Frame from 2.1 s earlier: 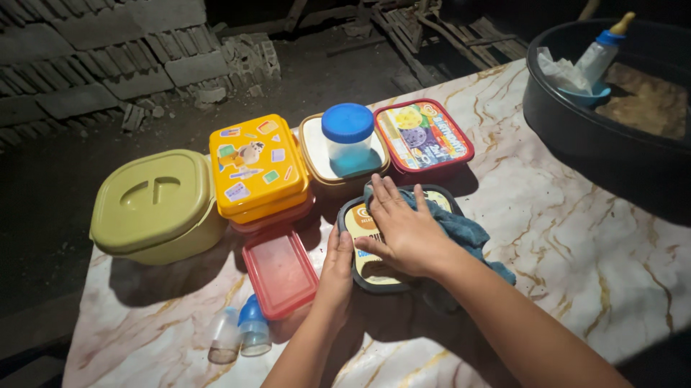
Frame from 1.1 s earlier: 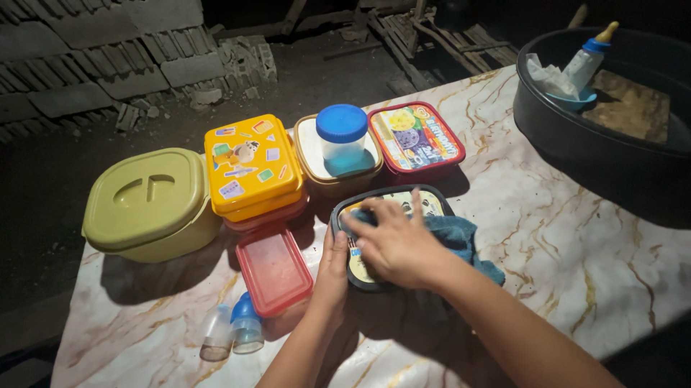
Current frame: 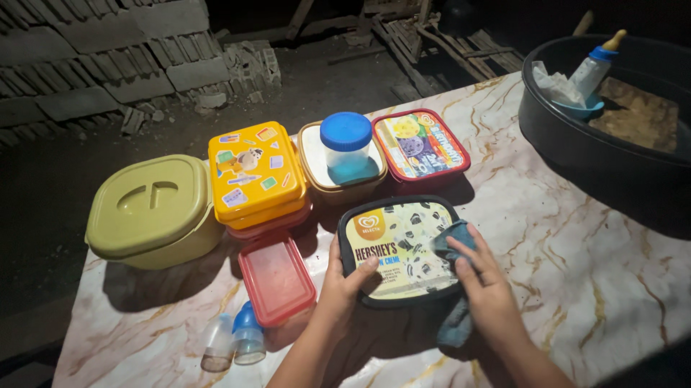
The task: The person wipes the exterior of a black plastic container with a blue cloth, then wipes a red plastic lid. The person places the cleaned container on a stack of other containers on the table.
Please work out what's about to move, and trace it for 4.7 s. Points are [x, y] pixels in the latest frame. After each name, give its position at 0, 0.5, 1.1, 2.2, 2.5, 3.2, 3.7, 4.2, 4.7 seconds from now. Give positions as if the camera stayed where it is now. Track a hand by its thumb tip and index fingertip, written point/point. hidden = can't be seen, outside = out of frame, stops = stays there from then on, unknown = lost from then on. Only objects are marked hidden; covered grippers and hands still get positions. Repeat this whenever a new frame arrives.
black Hershey's ice cream tub: [401, 250] [405, 241] [393, 241] [400, 241] [391, 224] [382, 222] [408, 245] [445, 294] [432, 243]
blue cloth: [453, 264] [453, 217] [438, 191] [476, 213] [478, 237] [470, 244] [488, 207] [455, 216] [472, 240]
left hand: [371, 260]/[353, 230] [356, 256]/[365, 233] [342, 249]/[362, 236] [343, 248]/[367, 243] [334, 243]/[358, 232] [337, 239]/[347, 219] [357, 253]/[359, 222] [376, 266]/[398, 246] [360, 256]/[393, 245]
right hand: [464, 254]/[454, 234] [475, 178]/[434, 167] [455, 226]/[432, 220] [480, 201]/[452, 201] [483, 225]/[459, 220] [474, 233]/[449, 213] [484, 214]/[468, 211] [460, 239]/[439, 242] [429, 245]/[406, 250]

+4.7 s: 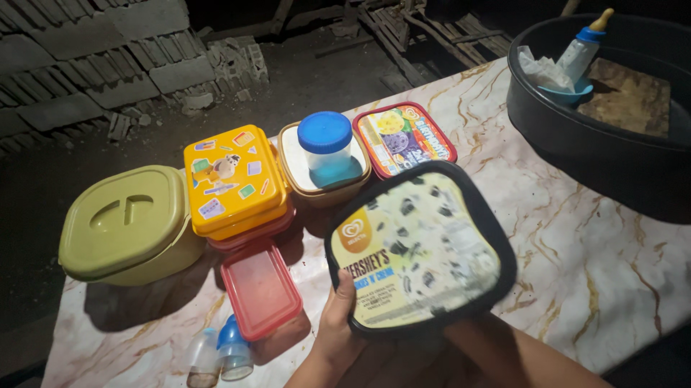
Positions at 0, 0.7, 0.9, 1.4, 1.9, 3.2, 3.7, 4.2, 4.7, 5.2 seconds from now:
black Hershey's ice cream tub: [418, 250] [429, 243] [428, 240] [428, 220] [433, 133] [413, 118] stops
blue cloth: [461, 243] [489, 280] [497, 291] [437, 307] [447, 275] [441, 264] [437, 288] [378, 280] [398, 269] [435, 297]
small red lidded plastic container: [261, 290] [261, 290] [261, 290] [261, 290] [261, 290] [261, 290] [261, 290] [261, 290] [259, 286] [331, 278]
left hand: [340, 270]/[377, 254] [358, 268]/[388, 254] [346, 265]/[343, 246] [404, 268]/[376, 233] [451, 167]/[379, 163] [420, 176]/[391, 152] [411, 224]/[427, 218] [325, 250]/[333, 251] [241, 287]/[218, 298] [307, 265]/[304, 259]
right hand: [417, 250]/[394, 255] [428, 227]/[401, 229] [426, 218]/[397, 219] [470, 196]/[436, 191] [499, 176]/[468, 169] [437, 189]/[434, 189] [420, 215]/[415, 186] [376, 276]/[380, 266] [403, 242]/[388, 219] [351, 317]/[336, 300]

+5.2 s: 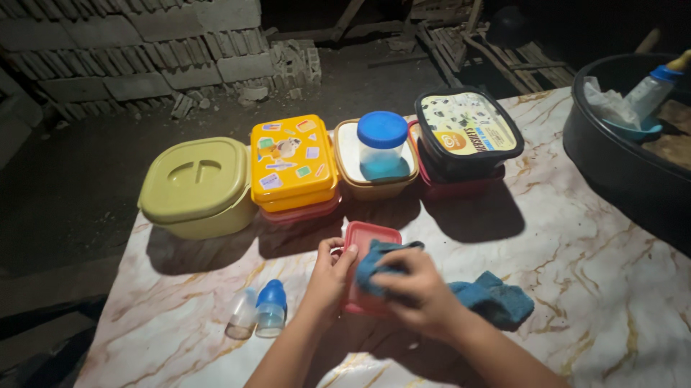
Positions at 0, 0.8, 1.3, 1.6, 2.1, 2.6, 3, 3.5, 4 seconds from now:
blue cloth: [475, 295] [495, 292] [478, 293] [485, 289] [491, 291] [500, 292] stops
small red lidded plastic container: [369, 265] [370, 277] [365, 267] [373, 278] [373, 283] [369, 272] [360, 267] [363, 271] [342, 256]
left hand: [353, 247]/[349, 242] [340, 245]/[373, 245] [335, 242]/[374, 247] [344, 247]/[375, 244] [345, 252]/[379, 250] [355, 260]/[373, 239] [342, 258]/[361, 234] [341, 261]/[370, 245] [327, 249]/[345, 233]
right hand: [389, 299]/[378, 280] [371, 242]/[369, 229] [360, 292]/[360, 280] [373, 253]/[371, 238] [373, 250]/[372, 236] [384, 235]/[386, 225] [381, 242]/[379, 228] [375, 240]/[374, 229] [380, 291]/[370, 281]

